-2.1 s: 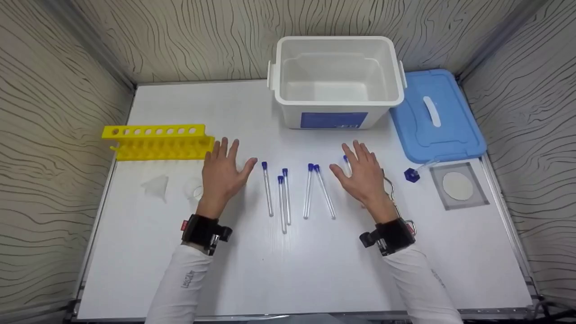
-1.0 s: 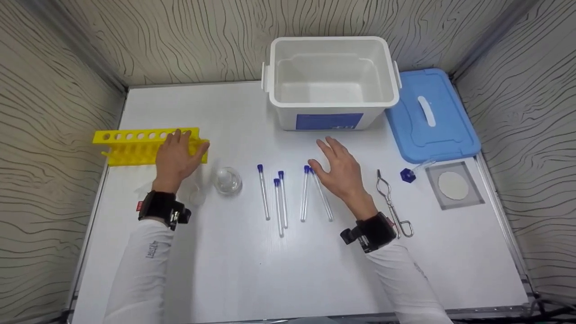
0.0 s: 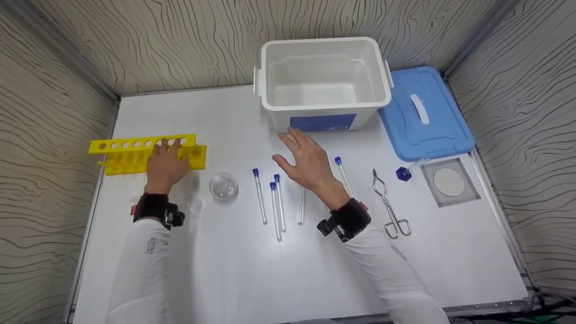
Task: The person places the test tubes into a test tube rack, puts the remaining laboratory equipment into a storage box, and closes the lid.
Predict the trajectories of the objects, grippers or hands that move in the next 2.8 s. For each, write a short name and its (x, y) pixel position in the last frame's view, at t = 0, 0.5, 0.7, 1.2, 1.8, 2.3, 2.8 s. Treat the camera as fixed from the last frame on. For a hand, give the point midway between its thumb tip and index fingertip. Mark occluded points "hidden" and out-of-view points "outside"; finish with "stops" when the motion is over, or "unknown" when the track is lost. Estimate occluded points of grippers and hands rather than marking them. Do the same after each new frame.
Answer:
yellow test tube rack: (149, 155) (174, 151) (181, 149) (201, 146) (219, 147) (217, 146) (228, 144)
left hand: (189, 155) (211, 152) unknown
right hand: (285, 153) (277, 155) (274, 157) (274, 156) (272, 155) (269, 161) (282, 155)

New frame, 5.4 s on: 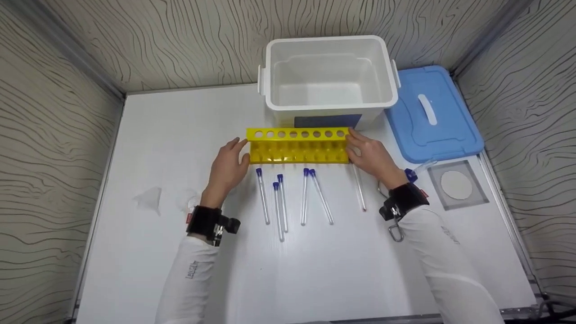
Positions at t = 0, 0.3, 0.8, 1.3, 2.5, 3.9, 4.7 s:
test tube with blue cap: (263, 196) (263, 196) (263, 196) (263, 195) (261, 189) (251, 131) (254, 125)
left hand: (255, 155) (262, 168) (268, 187) (269, 190) (270, 192) (258, 129) (260, 124)
right hand: (352, 150) (354, 152) (355, 150) (354, 151) (337, 148) stops

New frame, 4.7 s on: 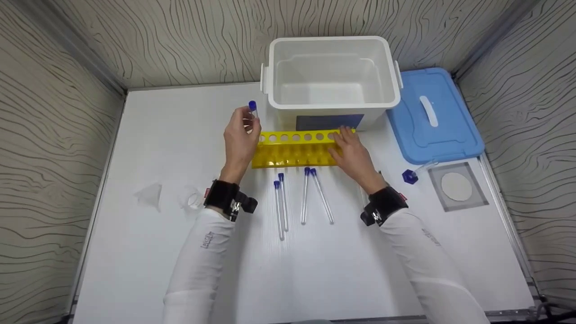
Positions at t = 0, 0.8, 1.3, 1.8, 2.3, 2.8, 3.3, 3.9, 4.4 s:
test tube with blue cap: (256, 123) (260, 137) (260, 142) stops
left hand: (263, 123) (267, 137) (267, 141) (266, 141) (265, 142) (264, 150) (279, 181) (281, 195) (286, 197)

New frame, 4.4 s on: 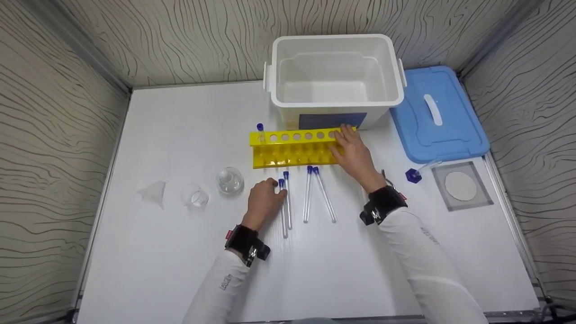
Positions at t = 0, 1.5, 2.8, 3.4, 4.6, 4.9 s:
test tube with blue cap: (284, 208) (276, 202) (271, 147) (270, 126) (273, 136) (274, 137)
left hand: (288, 196) (287, 189) (282, 138) (276, 121) (282, 132) (282, 135)

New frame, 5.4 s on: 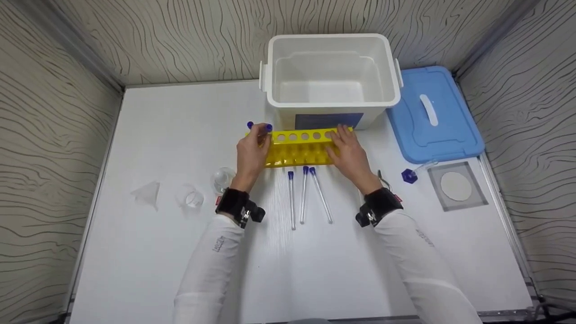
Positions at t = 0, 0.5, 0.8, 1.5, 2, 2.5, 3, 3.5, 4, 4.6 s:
test tube with blue cap: (292, 200) (292, 200) (292, 200) (292, 200) (292, 200) (292, 200) (290, 200) (282, 196) (278, 187) (278, 177)
left hand: (277, 139) (272, 151) (275, 158) (290, 180) (297, 188) (298, 191) (297, 193) (294, 194) (293, 183) (294, 172)

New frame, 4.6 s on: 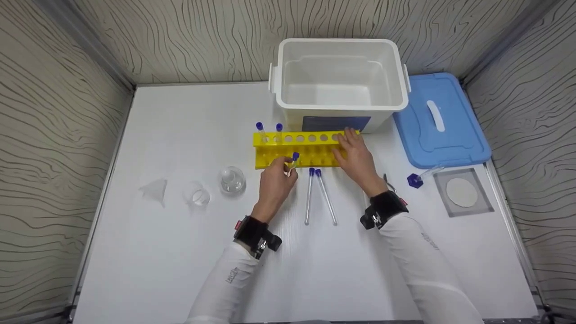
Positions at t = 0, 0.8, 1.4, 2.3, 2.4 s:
test tube with blue cap: (285, 177) (288, 156) (288, 138) (290, 129) (290, 130)
left hand: (300, 173) (300, 151) (297, 135) (301, 127) (301, 128)

